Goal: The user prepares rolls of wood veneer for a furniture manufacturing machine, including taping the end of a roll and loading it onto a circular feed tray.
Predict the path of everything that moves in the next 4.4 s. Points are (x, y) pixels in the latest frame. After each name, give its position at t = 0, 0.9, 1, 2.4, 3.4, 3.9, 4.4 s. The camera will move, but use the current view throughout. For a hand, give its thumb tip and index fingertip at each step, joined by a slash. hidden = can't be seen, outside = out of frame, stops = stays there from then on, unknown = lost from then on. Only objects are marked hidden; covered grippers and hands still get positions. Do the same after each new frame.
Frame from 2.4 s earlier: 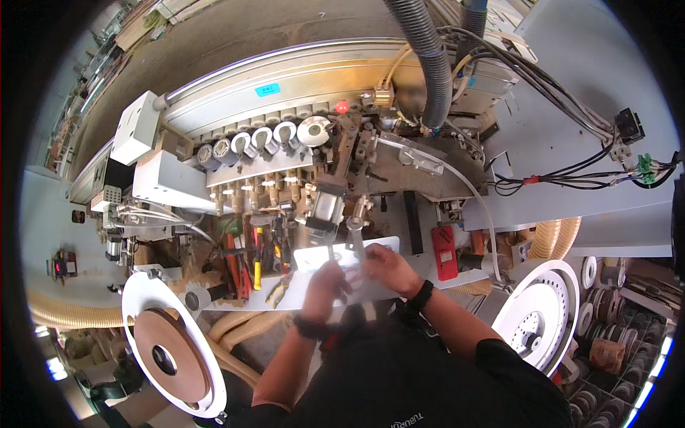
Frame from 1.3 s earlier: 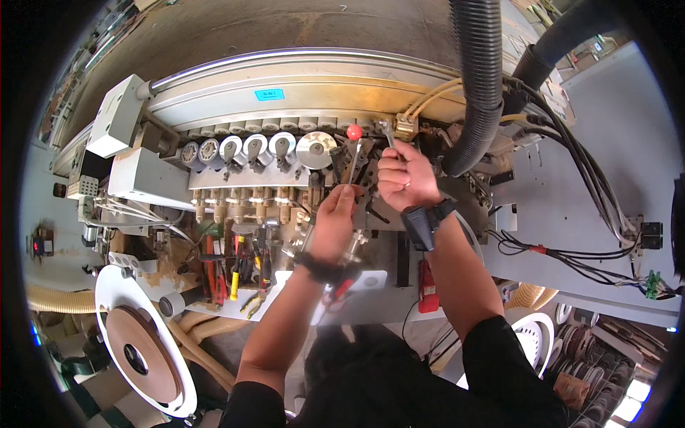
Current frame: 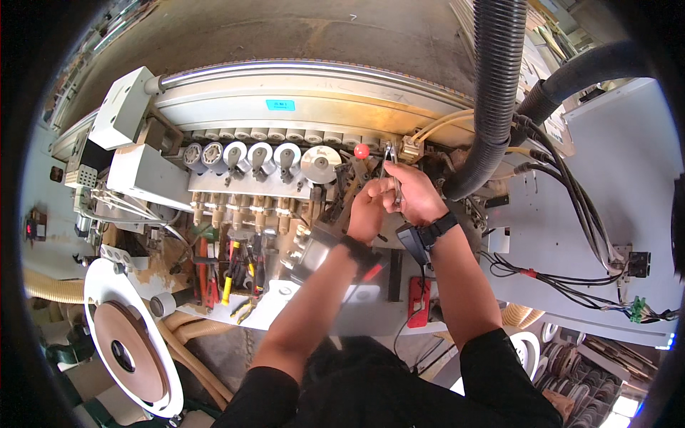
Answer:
steel combination wrench: (382, 174) (382, 175) (381, 176) (372, 117) (373, 122) (349, 184) (385, 135)
steel combination wrench: (395, 175) (391, 171) (391, 172) (380, 181) (385, 180) stops
left hand: (381, 180)/(393, 181) (397, 194)/(381, 178) (399, 193)/(382, 176) (385, 117)/(383, 121) (388, 121)/(383, 124) (371, 180)/(368, 175) (397, 128)/(387, 129)
right hand: (389, 159)/(379, 173) (377, 163)/(371, 173) (379, 161)/(372, 170) (376, 177)/(374, 188) (384, 174)/(376, 192) (391, 171)/(381, 191) (389, 171)/(379, 189)

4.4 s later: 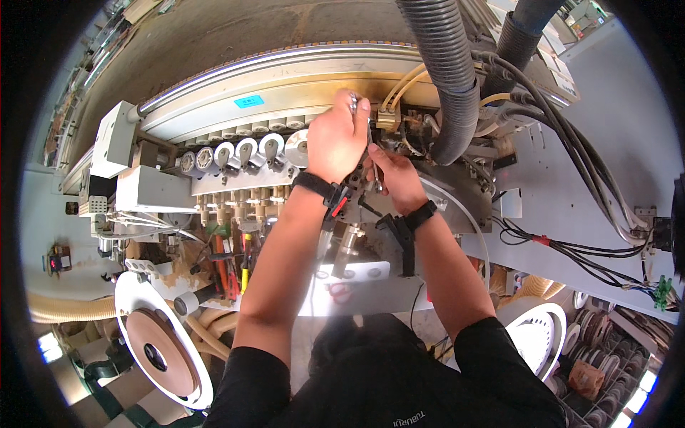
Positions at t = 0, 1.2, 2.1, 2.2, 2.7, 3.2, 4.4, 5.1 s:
steel combination wrench: (354, 108) (353, 127) (351, 147) (344, 161) (370, 269) (301, 292) (275, 283) (271, 268)
steel combination wrench: (374, 158) (372, 164) (364, 146) (365, 156) (385, 263) (305, 293) (279, 283) (275, 269)
left hand: (365, 99)/(356, 102) (368, 114)/(357, 119) (351, 167)/(343, 167) (352, 177)/(340, 181) (371, 284)/(368, 280) (304, 305)/(306, 306) (280, 293)/(279, 296) (275, 282)/(269, 282)
right hand: (372, 143)/(367, 164) (371, 144)/(365, 165) (365, 142)/(367, 162) (368, 155)/(373, 174) (392, 275)/(393, 271) unknown

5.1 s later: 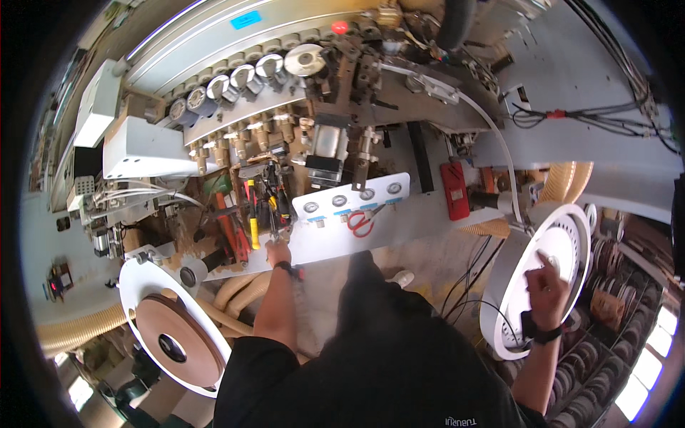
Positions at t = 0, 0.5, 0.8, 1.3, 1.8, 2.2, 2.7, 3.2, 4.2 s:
left hand: (280, 236)/(274, 239) (342, 321)/(344, 315) (357, 372)/(356, 361) (372, 370)/(377, 363) (456, 352)/(448, 356) (510, 365)/(505, 364) (553, 355)/(550, 352) (592, 305)/(590, 301) (574, 221)/(573, 220)
right hand: (533, 270)/(537, 255) (449, 374)/(446, 374) (456, 378)/(452, 378) (454, 375)/(449, 374) (460, 371)/(458, 369) (505, 370)/(503, 367) (553, 353)/(551, 352) (517, 349)/(513, 351) (603, 258)/(600, 259)

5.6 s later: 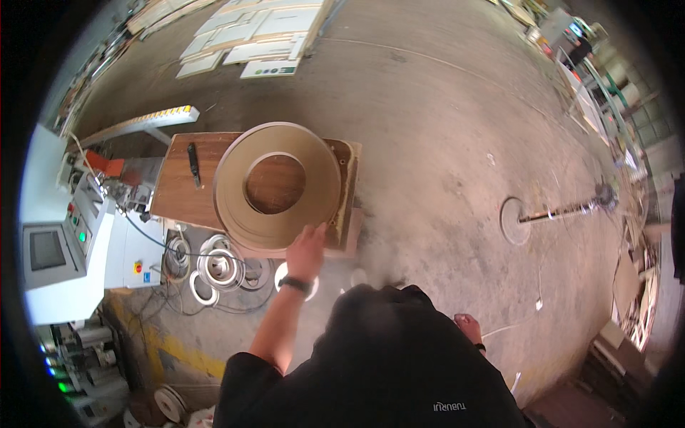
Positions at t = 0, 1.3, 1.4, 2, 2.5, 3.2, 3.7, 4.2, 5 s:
large tan roll of wood veneer edging: (277, 186) (282, 178) (283, 179) (275, 175) (279, 176) (283, 173) (283, 177) (286, 175) (278, 181)
left hand: (320, 236)/(322, 222) (330, 223)/(326, 213) (334, 219)/(329, 209) (281, 186)/(244, 194) (311, 211)/(280, 219) (327, 192)/(342, 202) (283, 212)/(301, 216) (356, 220)/(311, 203) (357, 238)/(310, 227)
right hand: (457, 313)/(454, 313) (347, 164)/(314, 168) (347, 166)/(312, 170) (336, 209)/(300, 196) (340, 204)/(308, 195) (357, 199)/(315, 195) (351, 199)/(320, 197) (351, 199)/(315, 188) (287, 151)/(296, 155)

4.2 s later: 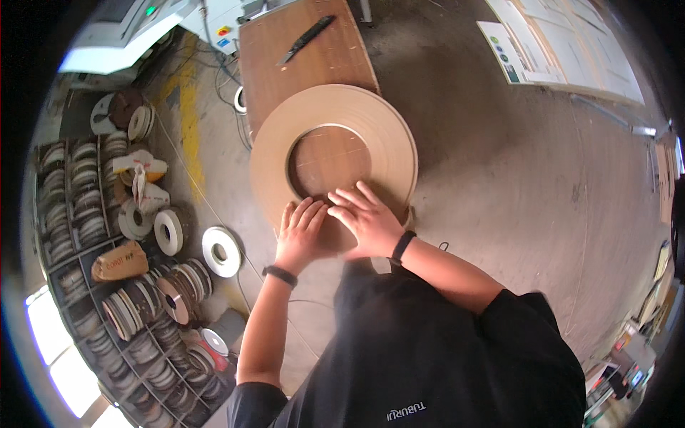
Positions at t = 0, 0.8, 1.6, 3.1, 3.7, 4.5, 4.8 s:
large tan roll of wood veneer edging: (333, 165) (324, 158) stops
blue tape measure: hidden hidden (333, 155) (338, 132) (305, 170) hidden hidden
left hand: (332, 253)/(325, 201) (315, 260)/(302, 210) (307, 277)/(287, 229) (305, 295)/(287, 236) (300, 306)/(277, 262) (313, 282)/(294, 229) (319, 259)/(303, 215)
right hand: (346, 245)/(338, 203) (375, 141)/(383, 149) (358, 172)/(355, 170) (344, 135)/(347, 123) (345, 196)/(335, 199) (392, 171)/(390, 169) (439, 231)/(437, 227)

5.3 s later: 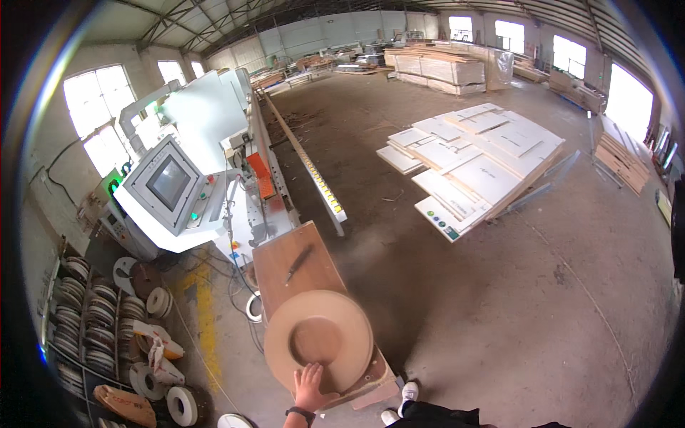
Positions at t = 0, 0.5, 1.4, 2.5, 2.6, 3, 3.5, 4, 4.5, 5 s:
left hand: (338, 394)/(320, 365) (335, 389)/(318, 362) (314, 379)/(299, 356) (324, 378)/(323, 364) (328, 387)/(322, 365) (331, 390)/(320, 370) (441, 398)/(438, 391) (449, 356)/(443, 361) (554, 236)/(552, 236) (560, 249)/(553, 251)
right hand: (471, 425)/outside (475, 421)/(473, 417) outside outside outside outside (520, 418)/(517, 419) (551, 378)/(547, 381) (565, 347)/(561, 348) (615, 291)/(612, 294)

